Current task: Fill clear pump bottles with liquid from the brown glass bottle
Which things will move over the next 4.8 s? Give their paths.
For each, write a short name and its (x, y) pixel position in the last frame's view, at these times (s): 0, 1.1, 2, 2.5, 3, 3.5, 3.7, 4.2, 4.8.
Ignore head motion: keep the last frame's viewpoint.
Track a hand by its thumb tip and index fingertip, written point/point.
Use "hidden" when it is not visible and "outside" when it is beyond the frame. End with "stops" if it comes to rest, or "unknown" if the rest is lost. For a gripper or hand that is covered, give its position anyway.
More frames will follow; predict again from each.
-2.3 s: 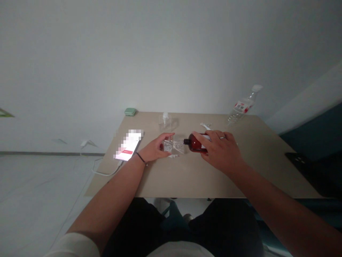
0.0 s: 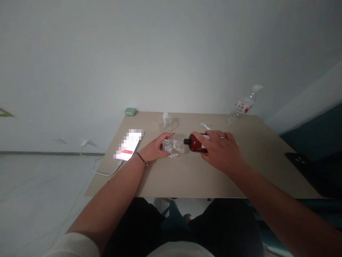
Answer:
brown glass bottle: (198, 143) (205, 125) (187, 126) stops
crumpled white tissue: hidden (235, 138) (235, 138) (235, 138) (235, 138) (235, 138) (235, 138) (230, 141) (227, 144)
right hand: (203, 149)/(195, 133) (197, 130)/(211, 110) (180, 132)/(194, 112) (222, 131)/(219, 129) (210, 133)/(213, 127) (210, 132)/(209, 129) (212, 131)/(211, 128) (229, 146)/(224, 142) (230, 147)/(229, 149)

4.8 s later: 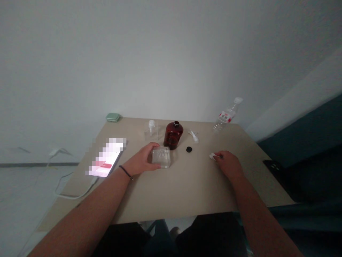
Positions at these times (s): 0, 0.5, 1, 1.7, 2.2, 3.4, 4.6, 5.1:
crumpled white tissue: (213, 156) (211, 156) (178, 151) (146, 153) hidden (165, 156) (211, 156) (211, 156)
right hand: (215, 156)/(214, 157) (214, 156)/(211, 156) (184, 147)/(181, 144) (160, 146)/(155, 151) (155, 160)/(155, 162) (170, 158)/(166, 157) (198, 137)/(201, 135) (198, 136)/(200, 134)

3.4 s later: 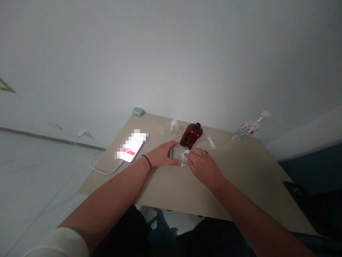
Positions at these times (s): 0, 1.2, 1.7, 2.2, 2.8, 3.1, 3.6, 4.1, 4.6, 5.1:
white pump head with tube: (211, 142) (211, 142) (213, 140) (202, 141) (182, 149) stops
crumpled white tissue: (186, 155) (228, 165) stops
right hand: (188, 158)/(184, 157) (216, 144)/(218, 143) (215, 143)/(217, 141) (205, 142)/(198, 138) (185, 150)/(176, 147) (182, 150)/(175, 147) (190, 135)/(185, 134) (207, 149)/(194, 144) (205, 150)/(193, 145) (183, 153)/(181, 147)

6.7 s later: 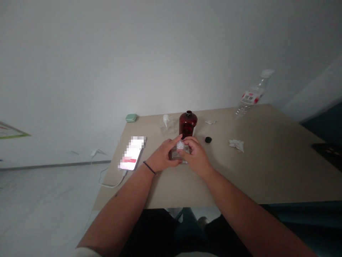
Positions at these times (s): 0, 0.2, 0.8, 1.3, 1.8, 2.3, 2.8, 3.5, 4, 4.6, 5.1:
left hand: (181, 162)/(182, 135) (181, 162)/(182, 136) (181, 162)/(182, 136) (180, 162)/(182, 136) (180, 163)/(182, 139) (179, 163)/(182, 140) (180, 163)/(182, 140) (178, 154)/(180, 134) (178, 148)/(184, 144) (180, 147)/(183, 144) (181, 147)/(182, 145)
right hand: (178, 149)/(181, 146) (177, 149)/(181, 146) (179, 149)/(175, 143) (179, 149)/(176, 146) (178, 151)/(175, 145) (178, 151)/(176, 150) (178, 151)/(176, 150) (177, 151)/(175, 147) (177, 151)/(174, 145) stops

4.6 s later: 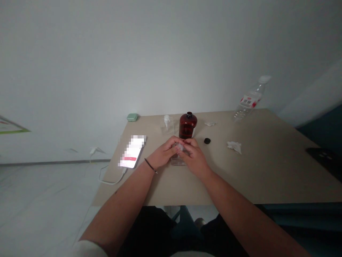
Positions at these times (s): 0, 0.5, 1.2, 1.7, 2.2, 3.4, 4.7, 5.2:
left hand: (180, 146)/(183, 144) (181, 147)/(182, 145) (178, 146)/(184, 144) (178, 147)/(179, 146) (179, 148)/(182, 145) (177, 150)/(174, 143) (181, 147)/(179, 149) (183, 167)/(179, 146)

